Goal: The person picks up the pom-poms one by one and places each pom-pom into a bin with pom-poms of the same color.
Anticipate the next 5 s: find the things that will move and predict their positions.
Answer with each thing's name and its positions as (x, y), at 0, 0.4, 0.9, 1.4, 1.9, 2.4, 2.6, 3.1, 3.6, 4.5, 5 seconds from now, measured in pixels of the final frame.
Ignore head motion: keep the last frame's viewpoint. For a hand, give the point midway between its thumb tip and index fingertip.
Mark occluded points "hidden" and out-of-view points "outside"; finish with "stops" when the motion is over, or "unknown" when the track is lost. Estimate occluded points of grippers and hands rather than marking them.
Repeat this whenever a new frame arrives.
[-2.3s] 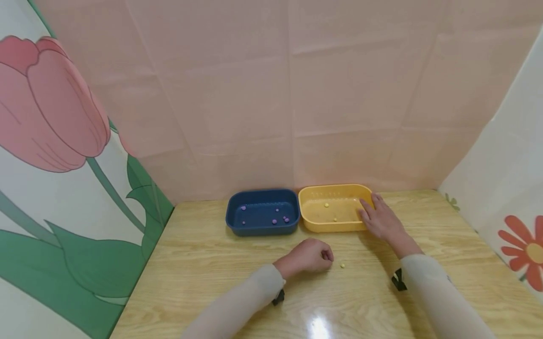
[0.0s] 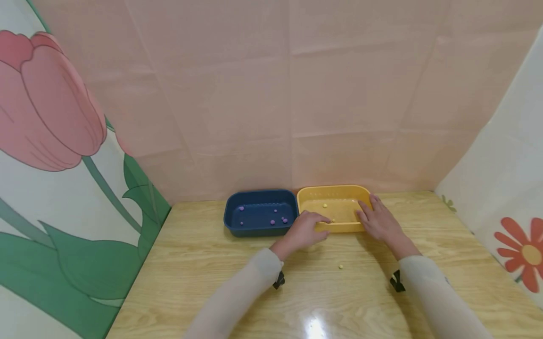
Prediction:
small yellow pom-pom: (341, 266) (341, 266) (341, 266) (341, 266) (341, 267) (339, 255) (339, 247) (337, 230) (335, 218) (332, 212) (332, 209)
left hand: (341, 229) (349, 248) (355, 268) (356, 270) (354, 270) (349, 256) (349, 248) (348, 231) (347, 220) (344, 214) (344, 210)

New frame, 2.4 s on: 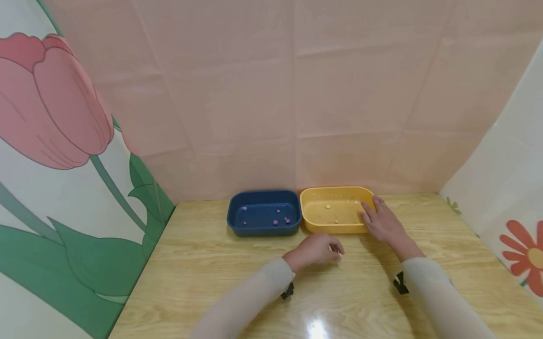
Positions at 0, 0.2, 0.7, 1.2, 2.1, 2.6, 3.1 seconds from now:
small yellow pom-pom: (341, 255) (341, 248) (340, 230) (338, 219) (335, 213) (334, 209) hidden
left hand: (352, 257) (352, 249) (351, 232) (350, 221) (347, 215) (347, 211) (336, 205)

